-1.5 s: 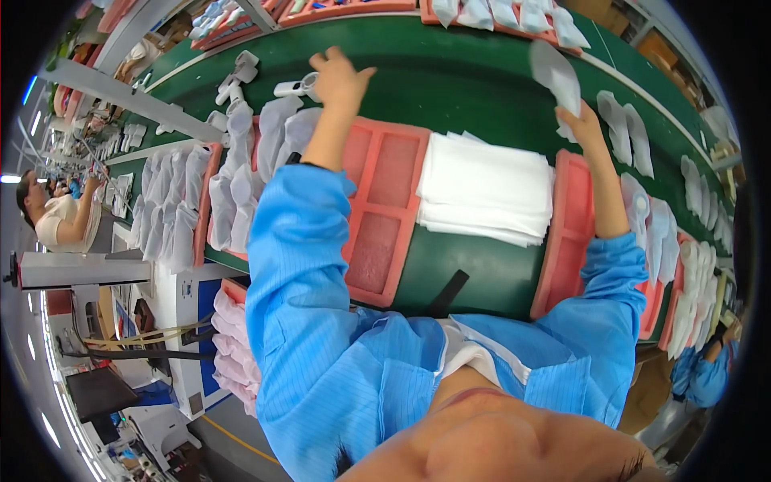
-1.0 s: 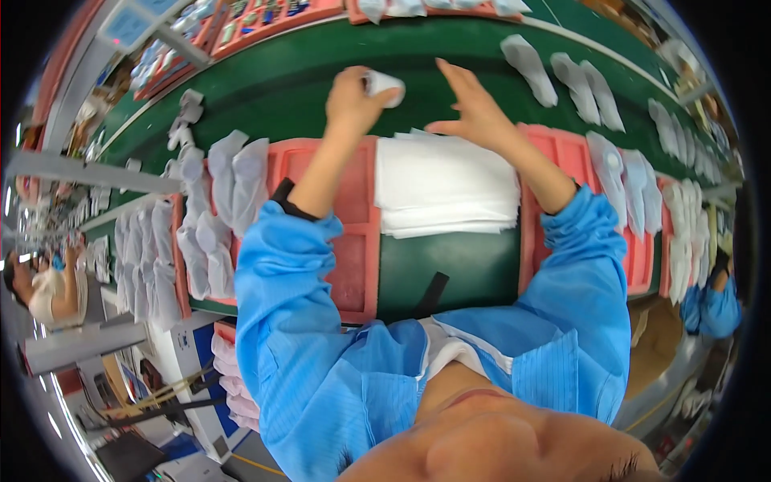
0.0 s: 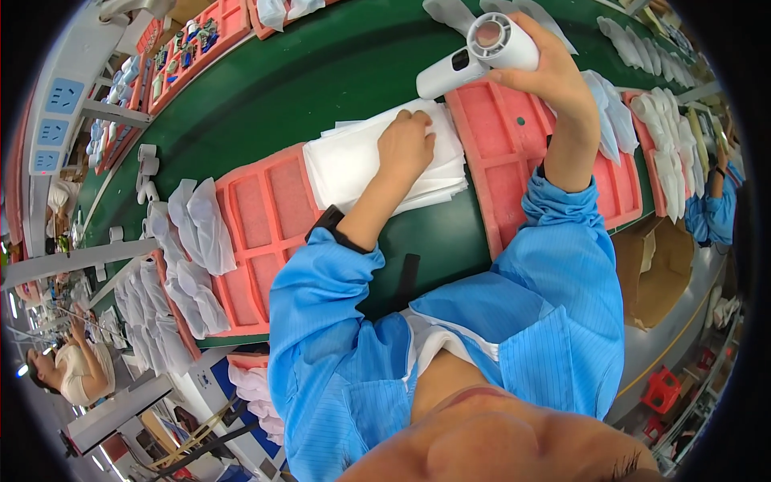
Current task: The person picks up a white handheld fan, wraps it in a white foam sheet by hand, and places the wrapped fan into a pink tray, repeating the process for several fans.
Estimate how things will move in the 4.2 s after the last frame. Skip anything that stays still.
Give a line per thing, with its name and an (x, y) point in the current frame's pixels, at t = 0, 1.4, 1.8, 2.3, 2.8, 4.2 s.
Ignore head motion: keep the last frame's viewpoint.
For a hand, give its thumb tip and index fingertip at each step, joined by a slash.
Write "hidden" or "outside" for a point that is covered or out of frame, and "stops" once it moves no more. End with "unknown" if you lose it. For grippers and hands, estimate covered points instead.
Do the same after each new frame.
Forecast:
white handheld fan: (482, 54) (392, 100) (356, 113) (357, 99) outside (463, 12)
white handheld fan: (146, 188) (146, 188) (146, 188) (146, 188) (165, 193) (473, 39)
white foam sleeve: (367, 154) (371, 91) (352, 112) (349, 100) outside (463, 12)
white foam sleeve: hidden hidden hidden hidden (400, 142) (363, 151)
left hand: (431, 134)/(424, 127) (417, 127)/(404, 103) (393, 122)/(362, 77) (383, 113)/(355, 107) (191, 142)/(167, 148) (421, 131)/(412, 125)
right hand: (497, 77)/(492, 30) (398, 107)/(378, 56) (400, 138)/(377, 73) (405, 112)/(400, 80) (444, 30)/(448, 19) (478, 54)/(489, 15)

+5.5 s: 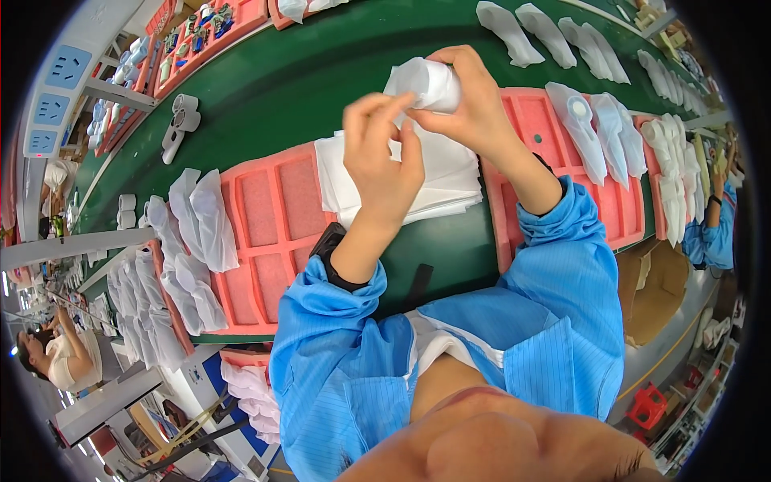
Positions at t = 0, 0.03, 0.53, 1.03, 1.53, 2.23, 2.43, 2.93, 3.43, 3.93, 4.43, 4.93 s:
white handheld fan: (431, 87) (431, 87) (420, 94) (384, 111) (376, 91) (443, 28) (506, 33) stops
white handheld fan: (179, 133) (179, 133) (179, 133) (179, 133) (179, 133) (197, 126) (234, 105) (460, 42) (523, 62) (449, 82) (400, 111) (405, 91)
white foam sleeve: (416, 84) (415, 85) (407, 92) (385, 108) (381, 85) (444, 28) (506, 33) stops
white foam sleeve: hidden hidden hidden hidden hidden (377, 162) (377, 162) (377, 162) (419, 140) (371, 107) (344, 92) (394, 81)
left hand: (422, 123)/(410, 101) (421, 122)/(409, 99) (417, 126)/(413, 118) (419, 130)/(389, 85) (411, 111)/(388, 104) (226, 103)/(197, 108) (265, 94)/(240, 83) (443, 119)/(426, 91) (425, 121)/(420, 122) (337, 94)/(349, 93) (355, 97)/(355, 95) (431, 132)/(427, 117)
right hand: (417, 106)/(431, 48) (416, 109)/(430, 52) (416, 116)/(425, 54) (419, 146)/(400, 82) (425, 110)/(423, 81) (465, 60)/(468, 31) (430, 70)/(430, 27) (462, 65)/(467, 32) (530, 90)/(516, 42) (466, 115)/(443, 61) (426, 133)/(404, 91) (411, 116)/(401, 56)

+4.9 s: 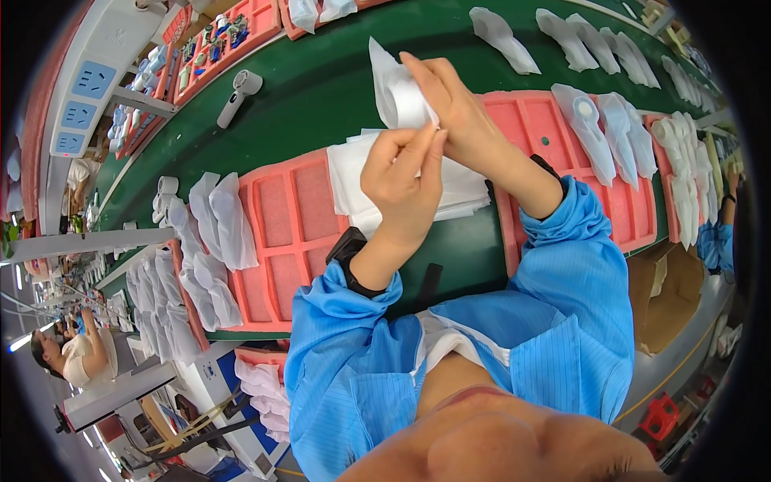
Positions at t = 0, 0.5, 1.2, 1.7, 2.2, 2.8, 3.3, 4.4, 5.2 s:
white handheld fan: (407, 99) (382, 117) (384, 88) (454, 41) (497, 44) stops
white handheld fan: (240, 96) (240, 96) (240, 96) (276, 78) (463, 38) (504, 69) hidden (405, 104) (403, 88)
white foam sleeve: (395, 89) (382, 115) (383, 88) (453, 41) (497, 44) stops
white foam sleeve: hidden hidden (417, 161) (417, 161) (417, 161) (424, 153) (393, 160) (385, 90) (404, 88)
left hand: (434, 136)/(430, 122) (406, 144)/(368, 97) (314, 65)/(308, 68) (288, 103)/(270, 90) (432, 123)/(418, 99) (437, 139)/(432, 137) (464, 154)/(453, 144) (389, 116)/(392, 106) (396, 124)/(352, 99)
right hand: (417, 122)/(403, 65) (422, 141)/(398, 81) (430, 118)/(424, 97) (458, 70)/(461, 32) (462, 61)/(468, 26) (511, 87)/(507, 41) unknown

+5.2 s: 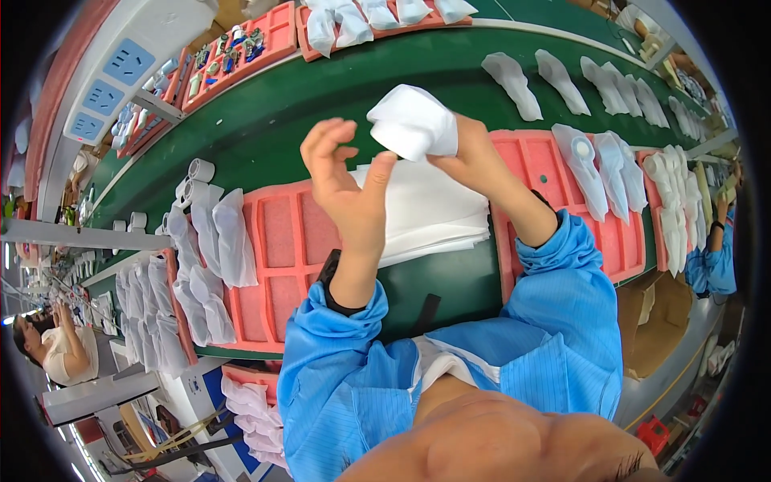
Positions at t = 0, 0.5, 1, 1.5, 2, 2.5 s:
white handheld fan: (414, 123) (407, 127) (459, 75) (469, 73) stops
white handheld fan: (137, 222) (137, 222) (179, 222) (210, 140) (499, 105) (544, 118)
white foam sleeve: (414, 123) (409, 126) (460, 75) (469, 73) stops
left hand: (411, 159)/(373, 131) (346, 106)/(334, 104) (181, 207)/(168, 214) (221, 130)/(212, 124) (455, 167)/(442, 144) (445, 168)/(440, 171)
right hand: (428, 164)/(417, 126) (435, 146)/(429, 133) (470, 116)/(468, 87) (420, 144)/(414, 90) (473, 113)/(488, 75) (524, 128)/(525, 90)

